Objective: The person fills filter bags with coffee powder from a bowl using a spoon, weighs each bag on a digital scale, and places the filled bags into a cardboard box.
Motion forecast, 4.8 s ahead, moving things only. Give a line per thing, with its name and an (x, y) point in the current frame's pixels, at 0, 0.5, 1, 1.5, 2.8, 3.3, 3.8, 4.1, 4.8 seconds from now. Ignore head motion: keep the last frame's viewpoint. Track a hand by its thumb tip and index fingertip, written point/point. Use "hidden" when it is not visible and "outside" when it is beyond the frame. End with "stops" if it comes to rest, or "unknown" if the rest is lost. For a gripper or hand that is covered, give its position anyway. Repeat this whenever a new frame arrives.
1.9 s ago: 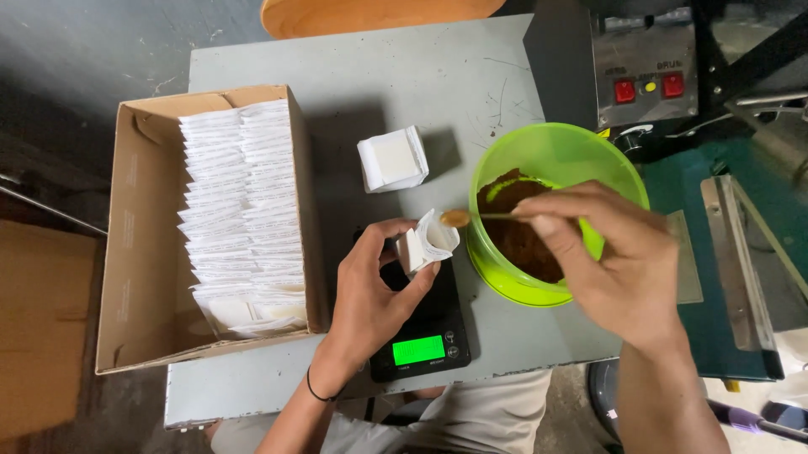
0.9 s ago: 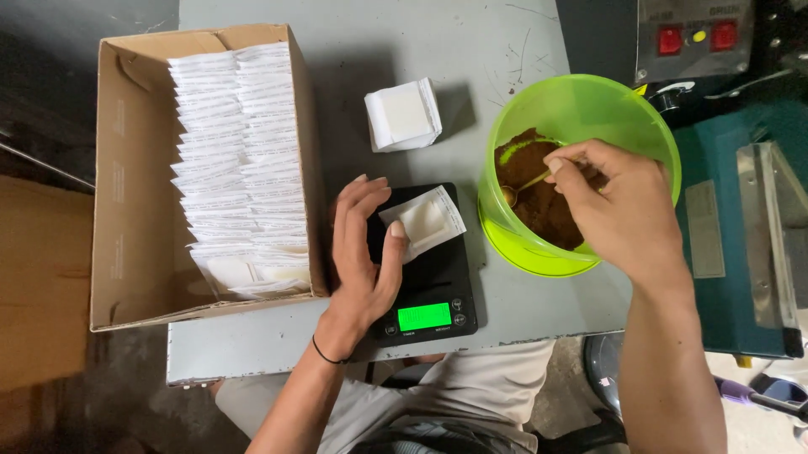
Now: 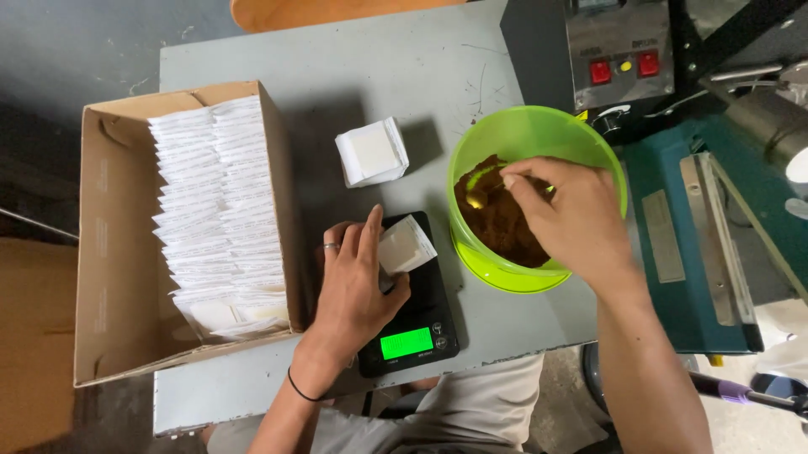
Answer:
small gold spoon: (501, 184) (519, 177) (515, 193) (513, 176) (489, 207) (521, 226) (506, 255) stops
white filter bag: (404, 247) (409, 239) (418, 234) (395, 248) (391, 258) (395, 256) (386, 255) (386, 253) (364, 256)
left hand: (398, 283)/(377, 210) (410, 268)/(399, 222) (425, 256)/(406, 222) (394, 269)/(381, 229) (381, 264)/(366, 231) (396, 275)/(374, 237) (369, 288)/(364, 265) (369, 288)/(370, 261) (363, 293)/(337, 249)
right hand: (518, 183)/(503, 175) (539, 167)/(528, 163) (550, 179)/(539, 173) (552, 161)/(541, 161) (508, 192)/(497, 193) (503, 225)/(496, 227) (525, 208)/(537, 227) (435, 293)/(424, 266) (376, 268)/(382, 268)

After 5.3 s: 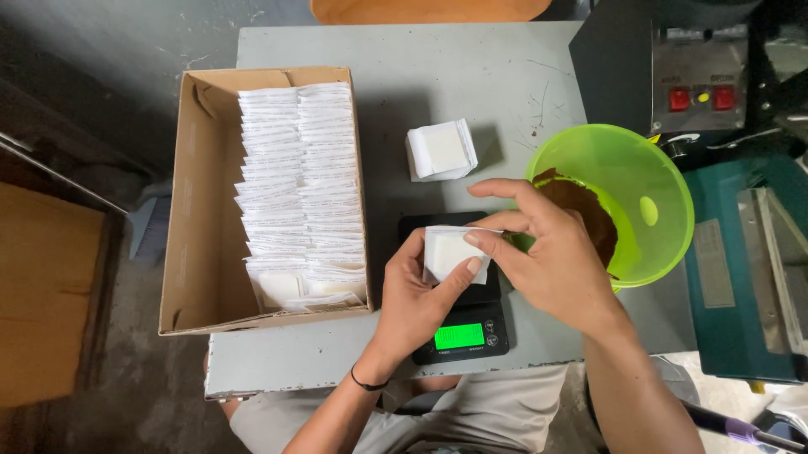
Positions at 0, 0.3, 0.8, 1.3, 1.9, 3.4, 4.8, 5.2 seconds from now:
white filter bag: (456, 255) (459, 249) (464, 241) (336, 248) (250, 289) (254, 278) (311, 291) hidden
left hand: (476, 261)/(457, 253) (486, 267)/(472, 239) (462, 279)/(457, 253) (308, 276)/(313, 262) (213, 294)/(220, 284) (224, 294)/(234, 273) (285, 266)/(284, 273) (383, 176)/(392, 167)
right hand: (472, 236)/(472, 197) (476, 232)/(472, 199) (480, 213)/(476, 180) (346, 247)/(352, 242) (269, 279)/(277, 281) (274, 258)/(288, 271) (337, 283)/(352, 285) (450, 169)/(443, 152)

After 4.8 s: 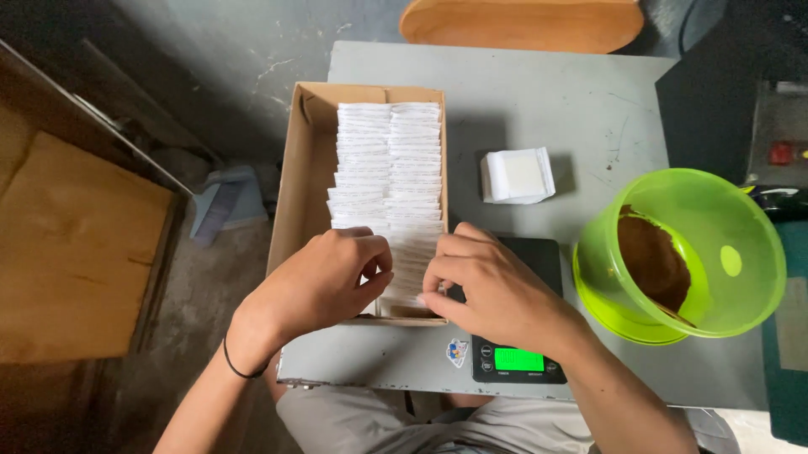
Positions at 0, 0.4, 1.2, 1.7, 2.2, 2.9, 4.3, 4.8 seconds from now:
white filter bag: (519, 174) (519, 174) (528, 171) (531, 170) (543, 172) (545, 199) (536, 277) (539, 283)
left hand: (383, 274)/(380, 280) (477, 200)/(485, 192) (510, 198)/(507, 169) (509, 189)/(518, 179) (534, 151)/(543, 142) (555, 164)/(569, 151) (564, 287)/(565, 290) (573, 297)/(570, 300)
right hand: (430, 296)/(445, 300) (535, 198)/(531, 181) (529, 203)/(533, 173) (526, 201)/(532, 173) (555, 178)/(562, 174) (552, 195)/(561, 219) (573, 295)/(568, 280) (578, 302)/(567, 287)

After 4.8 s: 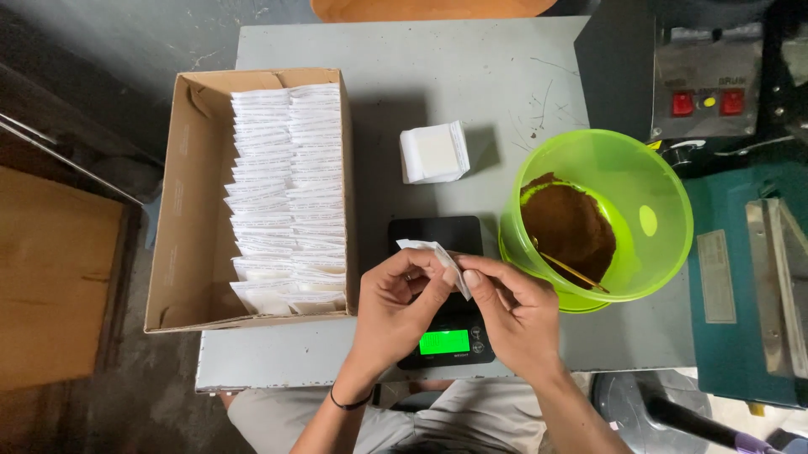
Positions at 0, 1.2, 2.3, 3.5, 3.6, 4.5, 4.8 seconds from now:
small gold spoon: (569, 269) (569, 269) (569, 269) (576, 274) (577, 275) (617, 225) (598, 225)
white filter bag: (438, 261) (434, 250) (472, 272) (538, 291) (536, 293) (525, 263) (526, 246)
left hand: (452, 273)/(449, 277) (442, 274)/(434, 281) (483, 288)/(480, 242) (534, 309)/(552, 260) (537, 313)/(551, 262) (530, 288)/(539, 234) (534, 276)/(529, 211)
right hand: (470, 277)/(461, 262) (466, 273)/(453, 267) (482, 293)/(489, 302) (606, 264)/(604, 277) (599, 265)/(607, 284) (615, 214)/(611, 217) (613, 213)/(595, 217)

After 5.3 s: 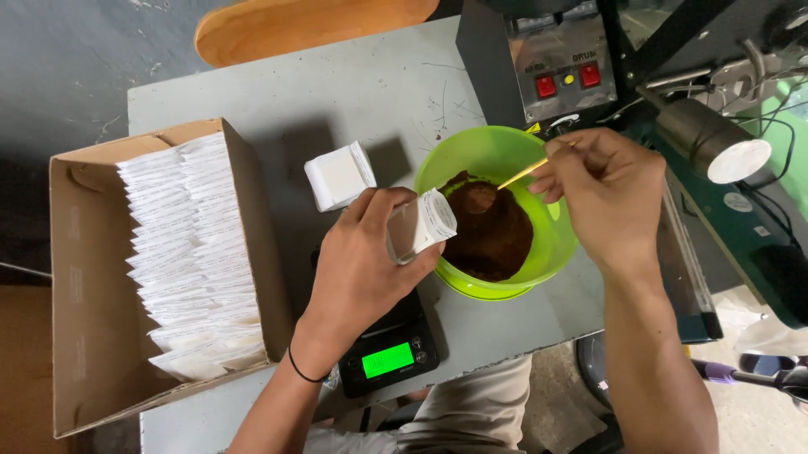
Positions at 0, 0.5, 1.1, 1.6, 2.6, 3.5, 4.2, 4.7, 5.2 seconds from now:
small gold spoon: (524, 173) (489, 183) (505, 184) (470, 219) (453, 231) (481, 202) (511, 168) (434, 237) (488, 173)
white filter bag: (423, 224) (433, 221) (416, 229) (405, 232) (415, 226) (405, 229) (411, 226) (401, 228) (374, 258)
left hand: (437, 246)/(410, 203) (450, 244)/(419, 199) (432, 249)/(410, 211) (423, 253)/(399, 210) (435, 246)/(407, 205) (421, 249)/(394, 209) (431, 246)/(402, 204) (424, 249)/(394, 213) (395, 271)/(359, 240)
right hand: (558, 144)/(545, 152) (504, 162)/(500, 166) (552, 166)/(551, 157) (476, 209)/(466, 215) (481, 239)/(464, 230) (499, 186)/(487, 188) (561, 130)/(546, 134) (466, 244)/(445, 245) (533, 161)/(529, 153)

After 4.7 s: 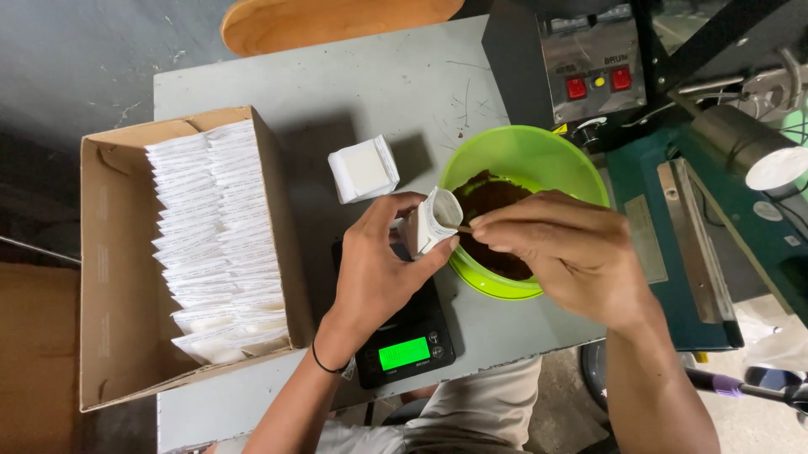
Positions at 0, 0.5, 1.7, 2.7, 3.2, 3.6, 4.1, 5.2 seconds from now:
small gold spoon: (470, 230) (521, 171) (482, 215) (504, 193) (525, 187) (512, 243) (470, 245) (450, 263)
white filter bag: (432, 221) (404, 249) (378, 281) (396, 274) (403, 267) (422, 256) (431, 261) (423, 261)
left hand: (454, 242)/(424, 206) (423, 264)/(389, 231) (354, 289)/(343, 252) (387, 298)/(374, 239) (401, 291)/(397, 246) (427, 274)/(415, 233) (430, 277)/(422, 237) (423, 275)/(408, 238)
right hand: (502, 238)/(482, 238) (571, 159)/(566, 152) (501, 202)/(496, 196) (526, 189)/(522, 181) (553, 185)/(553, 172) (555, 241)/(554, 234) (495, 237)/(492, 223) (474, 279)/(470, 277)

